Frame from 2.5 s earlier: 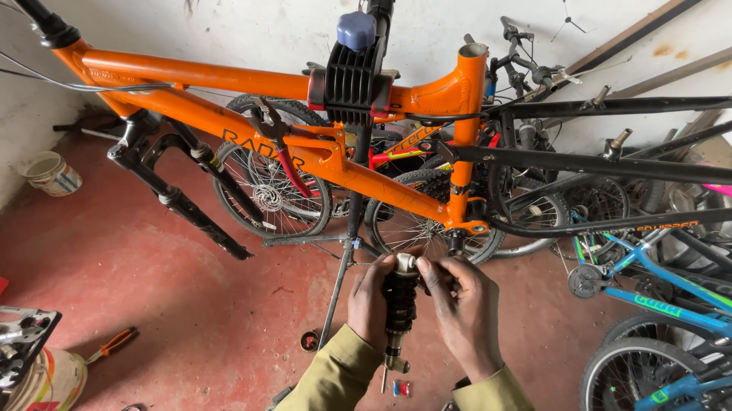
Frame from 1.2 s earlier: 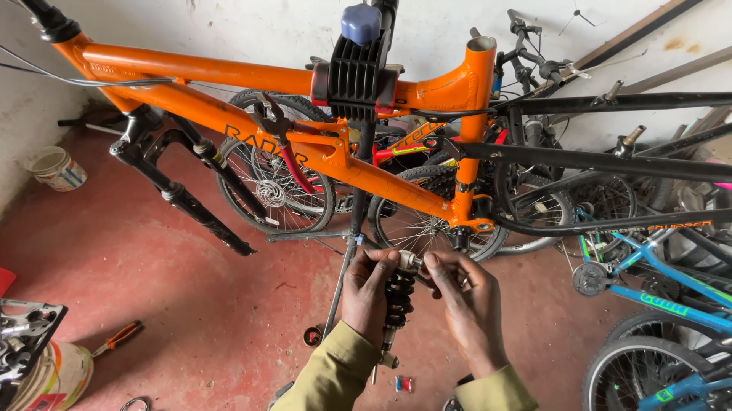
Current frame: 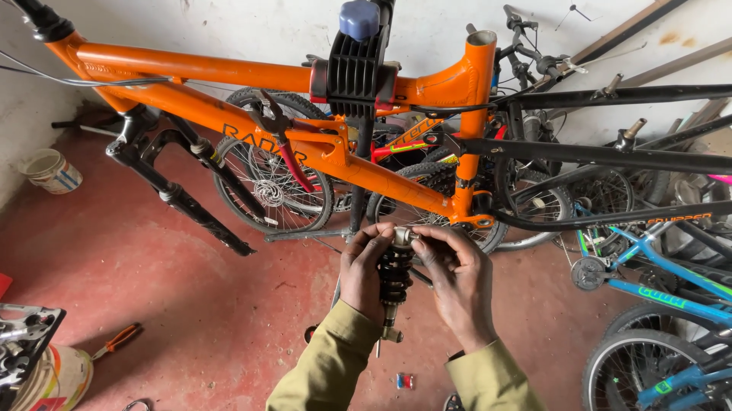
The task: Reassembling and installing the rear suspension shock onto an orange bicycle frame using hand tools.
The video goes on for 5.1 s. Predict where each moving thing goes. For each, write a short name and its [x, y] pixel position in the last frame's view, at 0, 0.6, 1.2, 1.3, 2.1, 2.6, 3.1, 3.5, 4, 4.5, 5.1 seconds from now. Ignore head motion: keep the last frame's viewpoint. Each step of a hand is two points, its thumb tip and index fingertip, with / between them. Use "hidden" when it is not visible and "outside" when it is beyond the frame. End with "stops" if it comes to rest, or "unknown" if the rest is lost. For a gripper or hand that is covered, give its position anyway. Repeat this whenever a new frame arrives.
coil-spring rear shock absorber: [393, 277] [394, 272] [395, 276] [395, 276] [397, 270] [396, 270] [393, 269] [398, 275] [404, 297] [407, 303] [377, 274]
metal shock mounting bolt: [413, 236] [415, 232] [414, 236] [414, 236] [416, 230] [413, 228] [410, 229] [444, 251] hidden hidden [441, 278]
left hand: [392, 229]/[395, 225] [393, 226]/[398, 221] [391, 229]/[397, 227] [391, 231]/[396, 228] [395, 223]/[399, 215] [395, 224]/[398, 218] [390, 225]/[395, 220] [397, 226]/[403, 221] [417, 246]/[423, 242] [419, 255]/[412, 262] [348, 229]/[376, 230]
right hand: [412, 239]/[413, 228] [421, 233]/[417, 218] [420, 241]/[417, 240] [418, 243]/[418, 234] [428, 229]/[427, 229] [424, 229]/[423, 231] [417, 232]/[415, 226] [453, 239]/[440, 235] [424, 226]/[398, 235] [423, 240]/[402, 244] [449, 246]/[429, 253]

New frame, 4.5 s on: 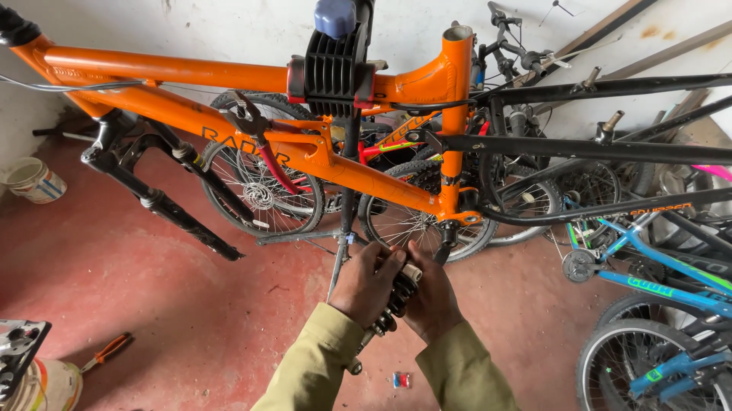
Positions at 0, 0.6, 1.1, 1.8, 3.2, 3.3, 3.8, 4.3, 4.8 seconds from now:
coil-spring rear shock absorber: [395, 304] [364, 275] [359, 248] [364, 238] [385, 302] [386, 302] [387, 301] [389, 294] [391, 259]
left hand: [406, 255]/[399, 261] [333, 231]/[362, 231] [306, 236]/[330, 230] [317, 231]/[339, 221] [388, 250]/[398, 242] [387, 251]/[392, 236] [389, 252]/[389, 248] [385, 243]/[392, 253] [385, 201]/[386, 217]
right hand: [409, 239]/[388, 244] [435, 244]/[415, 252] [453, 251]/[437, 250] [423, 252]/[407, 266] [420, 254]/[406, 282] [419, 253]/[407, 281] [416, 256]/[411, 275] [422, 253]/[418, 274] [425, 217]/[422, 208]

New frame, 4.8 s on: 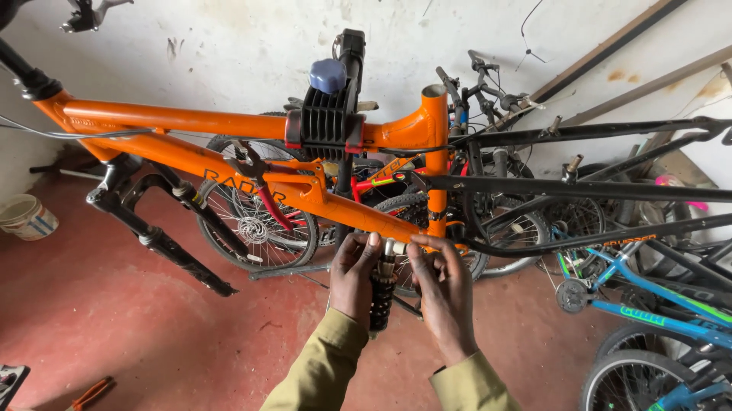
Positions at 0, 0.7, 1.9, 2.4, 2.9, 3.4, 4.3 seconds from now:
coil-spring rear shock absorber: [382, 290] [379, 278] [383, 282] [382, 285] [381, 290] [383, 297] [380, 305]
metal shock mounting bolt: hidden hidden hidden [399, 238] [400, 244] [403, 249] [400, 258]
left hand: [376, 235]/[377, 250] [368, 221]/[373, 232] [369, 229]/[378, 229] [374, 234]/[380, 218] [375, 243]/[383, 228] [377, 249]/[385, 235] [375, 254]/[382, 242]
right hand: [412, 250]/[410, 241] [392, 229]/[395, 221] [398, 234]/[396, 224] [402, 239]/[401, 233] [400, 253]/[402, 237] [402, 258]/[404, 241] [405, 259]/[403, 247]

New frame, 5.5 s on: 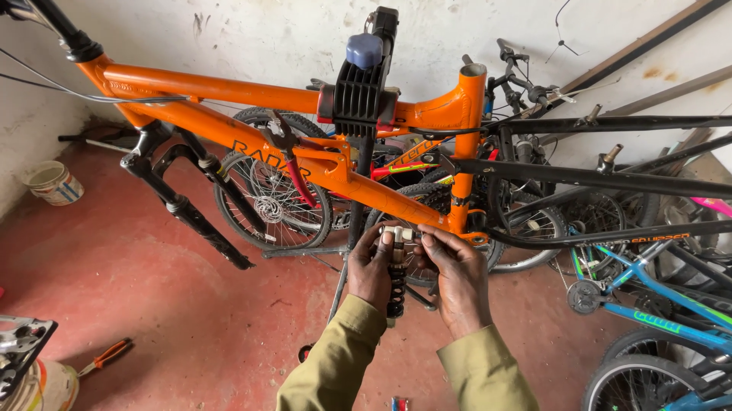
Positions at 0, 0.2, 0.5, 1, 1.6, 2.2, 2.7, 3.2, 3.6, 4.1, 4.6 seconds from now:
coil-spring rear shock absorber: [397, 281] [397, 281] [401, 282] [400, 285] [399, 304] [415, 295] [416, 301] [413, 295] [408, 294] [403, 295] [412, 296]
metal shock mounting bolt: [417, 235] [420, 236] [421, 238] [424, 243] [437, 280] hidden hidden hidden hidden [445, 245] [451, 246]
left hand: [392, 231]/[396, 219] [391, 231]/[397, 220] [399, 234]/[404, 220] [400, 234]/[408, 223] [421, 253]/[419, 247] [457, 296]/[433, 239] [454, 296]/[437, 246] [417, 242]/[424, 247] [404, 237]/[429, 228] [400, 238]/[422, 227] [412, 246]/[434, 235]
right hand: [422, 238]/[421, 227] [427, 242]/[425, 226] [425, 236]/[421, 231] [430, 227]/[421, 236] [414, 248]/[411, 260] [419, 243]/[410, 250] [429, 256]/[424, 262] [450, 242]/[453, 263] [448, 234]/[439, 258] [459, 236]/[446, 260] [465, 235]/[445, 259]

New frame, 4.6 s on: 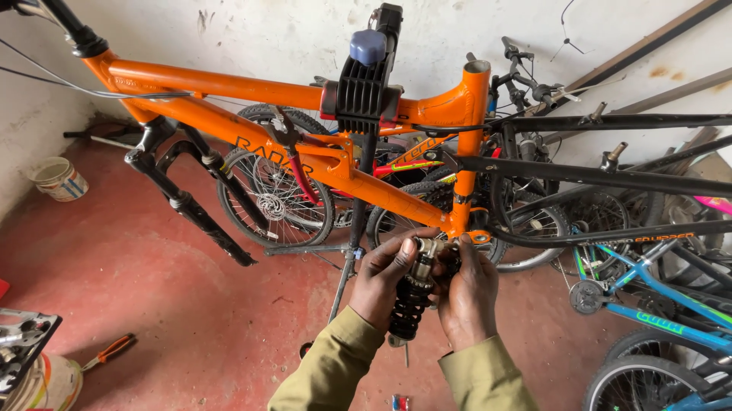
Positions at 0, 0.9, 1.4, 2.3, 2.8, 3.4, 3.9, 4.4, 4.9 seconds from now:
coil-spring rear shock absorber: [413, 293] [402, 296] [399, 293] [325, 213] [340, 231] [374, 243] [423, 225] [404, 188] [398, 161]
red-handled pliers: [293, 155] [293, 155] [293, 155] [293, 148] [321, 183] [327, 230] [298, 230] [243, 256] [243, 256]
green-handled hex key tool: hidden hidden hidden hidden hidden hidden hidden [377, 224] [379, 186]
left hand: [414, 243]/[436, 233] [416, 240]/[432, 253] [413, 243]/[428, 230] [309, 156]/[312, 153] [336, 185]/[322, 163] [342, 217]/[285, 164] [312, 227]/[316, 204] [370, 186]/[378, 180] [370, 142]/[380, 145]
right hand: [467, 234]/[447, 257] [424, 236]/[421, 258] [444, 233]/[431, 240] [371, 231]/[356, 245] [350, 218]/[331, 221] [350, 248]/[358, 250] [482, 202]/[445, 198] [455, 192]/[442, 205] [432, 166]/[410, 176]

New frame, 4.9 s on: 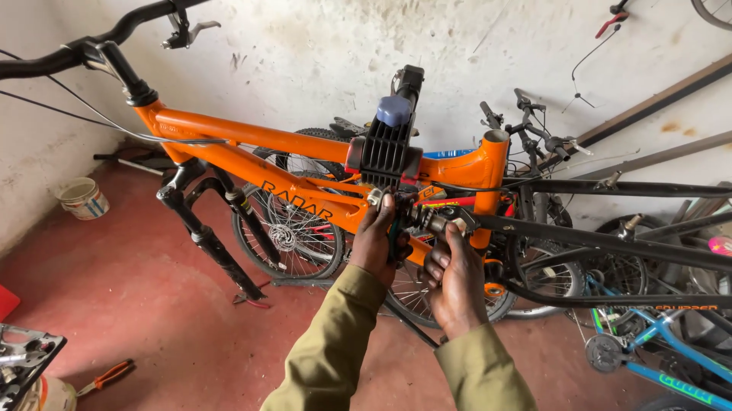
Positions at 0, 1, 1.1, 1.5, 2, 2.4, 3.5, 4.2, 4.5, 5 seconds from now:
coil-spring rear shock absorber: [416, 216] [408, 201] [409, 202] [412, 200] [404, 200] stops
green-handled hex key tool: [396, 237] [414, 231] [418, 233] [416, 233] [421, 228] stops
left hand: [389, 196]/[399, 197] [405, 192]/[404, 201] [404, 193]/[405, 203] [395, 190]/[424, 199] [423, 190]/[407, 206] [421, 189]/[405, 206] [422, 192]/[408, 208] [424, 193]/[409, 207] [421, 192]/[409, 207] [417, 189]/[411, 206]
right hand: [449, 224]/[428, 232] [464, 203]/[458, 233] [479, 194]/[448, 228] [457, 200]/[442, 213] [443, 195]/[460, 223] [462, 247]/[455, 246] [485, 142]/[482, 145] [455, 162]/[454, 157] [462, 170]/[455, 164] [462, 172]/[456, 166]

